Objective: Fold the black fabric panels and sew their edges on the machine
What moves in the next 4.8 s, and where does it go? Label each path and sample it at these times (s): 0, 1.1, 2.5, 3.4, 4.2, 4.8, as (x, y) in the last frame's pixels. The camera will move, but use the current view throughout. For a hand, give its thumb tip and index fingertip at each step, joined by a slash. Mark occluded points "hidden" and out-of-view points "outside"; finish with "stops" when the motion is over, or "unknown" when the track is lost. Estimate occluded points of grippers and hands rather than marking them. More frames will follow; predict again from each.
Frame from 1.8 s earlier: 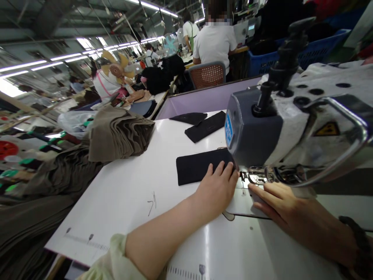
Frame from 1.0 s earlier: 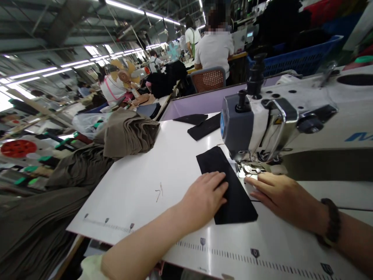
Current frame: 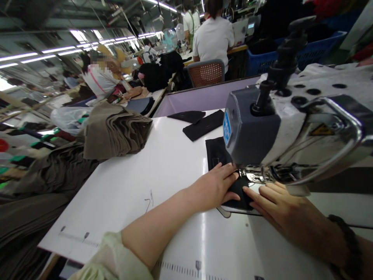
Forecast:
black folded fabric panel: (228, 174) (229, 171) (220, 147) (219, 150) (206, 190) (206, 178)
left hand: (242, 202)/(240, 176) (240, 198)/(238, 178) (237, 179)/(237, 177) (237, 179)/(235, 178) (247, 221)/(242, 216) (239, 203)/(240, 199)
right hand: (255, 202)/(244, 190) (253, 202)/(244, 189) (251, 195)/(243, 182) (250, 194)/(244, 185) (260, 224)/(253, 221) (254, 210)/(247, 201)

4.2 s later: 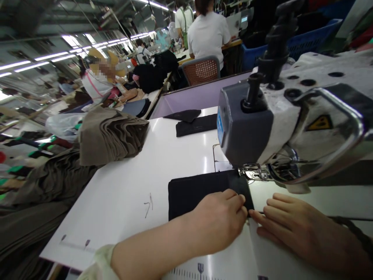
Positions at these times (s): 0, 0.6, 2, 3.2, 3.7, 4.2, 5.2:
black folded fabric panel: (204, 192) (204, 179) (190, 137) stops
black and olive fabric panel: (367, 176) (367, 176) (367, 176) outside outside (260, 235) (242, 216)
left hand: (248, 220)/(242, 216) (240, 203)/(240, 198) (202, 159)/(208, 154) outside/(341, 257) (220, 271)/outside (194, 216)/(205, 216) (198, 213)/(205, 204)
right hand: (261, 223)/(254, 220) (254, 209)/(247, 200) (296, 184)/(299, 185) outside unknown

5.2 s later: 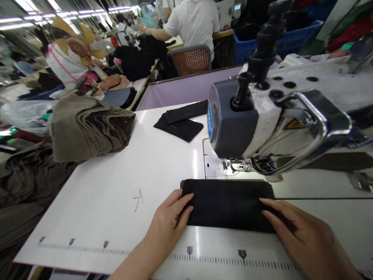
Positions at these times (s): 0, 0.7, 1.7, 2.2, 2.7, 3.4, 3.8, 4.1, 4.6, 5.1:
black and olive fabric panel: (227, 204) (225, 203) (228, 206) (231, 205) (233, 202) (227, 197) (226, 198) (223, 198) (218, 188) (215, 165)
left hand: (187, 204)/(195, 195) (187, 204)/(193, 194) (188, 208)/(193, 192) (190, 208)/(193, 191) (193, 196)/(195, 193) (236, 211)/(220, 187) (231, 209)/(222, 181) (216, 207)/(203, 173) (214, 200)/(208, 179) (230, 187)/(223, 169)

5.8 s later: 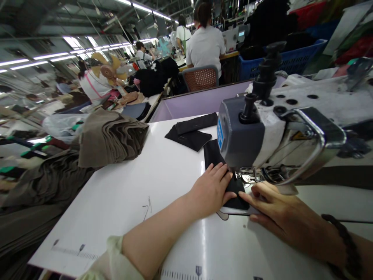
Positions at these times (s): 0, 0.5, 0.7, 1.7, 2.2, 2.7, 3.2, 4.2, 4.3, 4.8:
black and olive fabric panel: (224, 173) (225, 171) (225, 170) (216, 157) (215, 153) (215, 155) (207, 162) (203, 184) (203, 181) (199, 170)
left hand: (238, 195)/(233, 175) (237, 194)/(233, 176) (239, 200)/(235, 192) (233, 183)/(232, 181) (232, 179)/(230, 179) (232, 181)/(232, 179) (235, 193)/(229, 188) (235, 207)/(236, 203) (233, 203)/(235, 199) (231, 184)/(232, 182)
right hand: (251, 211)/(238, 194) (251, 208)/(240, 193) (254, 215)/(244, 203) (249, 199)/(240, 184) (249, 198)/(240, 184) (248, 200)/(240, 185) (251, 198)/(241, 186) (250, 212)/(244, 205) (250, 208)/(242, 198) (248, 199)/(239, 184)

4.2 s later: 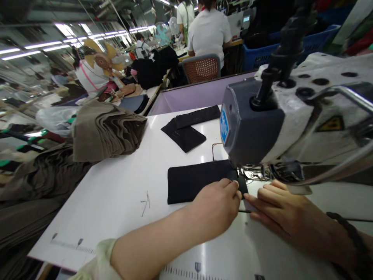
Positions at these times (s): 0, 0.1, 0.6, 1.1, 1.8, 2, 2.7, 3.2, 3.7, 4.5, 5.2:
black and olive fabric panel: (203, 180) (202, 176) (199, 165) (198, 163) (185, 171) (214, 201) (225, 185) (226, 172) (225, 169) (225, 167) (220, 158)
left hand: (236, 204)/(237, 199) (234, 200)/(236, 195) (233, 180)/(234, 178) (231, 181)/(232, 178) (175, 171)/(184, 137) (188, 184)/(190, 159) (242, 213)/(229, 180) (243, 195)/(233, 170) (241, 192)/(233, 171) (240, 190)/(232, 172) (241, 197)/(237, 192)
right hand: (253, 210)/(246, 202) (252, 206)/(244, 195) (250, 196)/(241, 180) (250, 194)/(242, 179) (256, 198)/(247, 187) (257, 202)/(247, 192) (256, 220)/(243, 207) (253, 202)/(242, 188) (252, 199)/(241, 185) (252, 197)/(243, 185) (253, 204)/(244, 191)

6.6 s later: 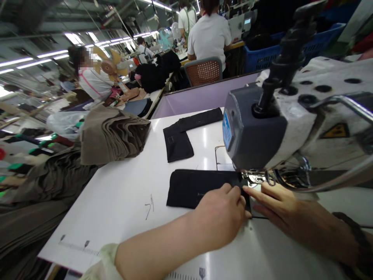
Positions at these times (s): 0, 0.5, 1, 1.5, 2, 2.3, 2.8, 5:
black and olive fabric panel: (204, 188) (207, 194) (205, 179) (203, 168) (202, 167) (203, 165) (197, 147) (197, 147)
left hand: (249, 212)/(240, 205) (248, 224)/(243, 220) (240, 203)/(245, 195) (238, 184)/(240, 181) (236, 183)/(239, 177) (215, 179)/(222, 171) (204, 180)/(214, 169) (304, 256)/(334, 229)
right hand: (261, 201)/(245, 192) (263, 225)/(255, 222) (257, 205)/(247, 195) (255, 202)/(244, 186) (266, 197)/(264, 195) (295, 181)/(290, 179) (297, 175)/(289, 175) unknown

